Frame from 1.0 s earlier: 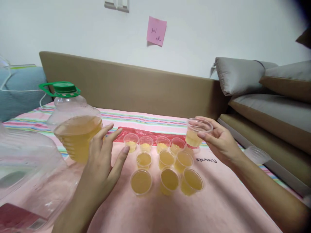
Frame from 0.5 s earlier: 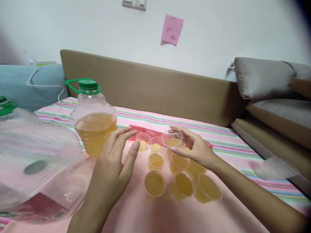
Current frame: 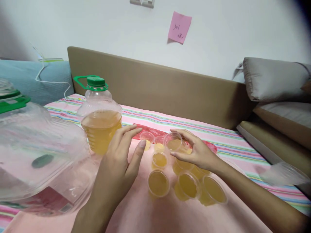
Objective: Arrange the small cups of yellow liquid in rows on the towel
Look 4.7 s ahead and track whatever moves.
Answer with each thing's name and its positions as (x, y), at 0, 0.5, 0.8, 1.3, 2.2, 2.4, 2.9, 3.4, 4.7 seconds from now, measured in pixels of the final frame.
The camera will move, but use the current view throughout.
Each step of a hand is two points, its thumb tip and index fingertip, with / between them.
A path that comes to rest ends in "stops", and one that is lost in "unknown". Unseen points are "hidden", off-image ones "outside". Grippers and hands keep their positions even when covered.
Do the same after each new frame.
small clear plastic cup: (175, 143) (174, 146) (174, 148) (173, 148) (173, 149) (173, 145) (188, 134) (195, 137) (190, 140)
right hand: (172, 153)/(169, 130) (171, 156)/(167, 135) (171, 157)/(166, 137) (171, 158)/(165, 138) (170, 158)/(164, 137) (169, 155)/(167, 133) (184, 140)/(186, 125) (192, 141)/(192, 127) (191, 145)/(178, 133)

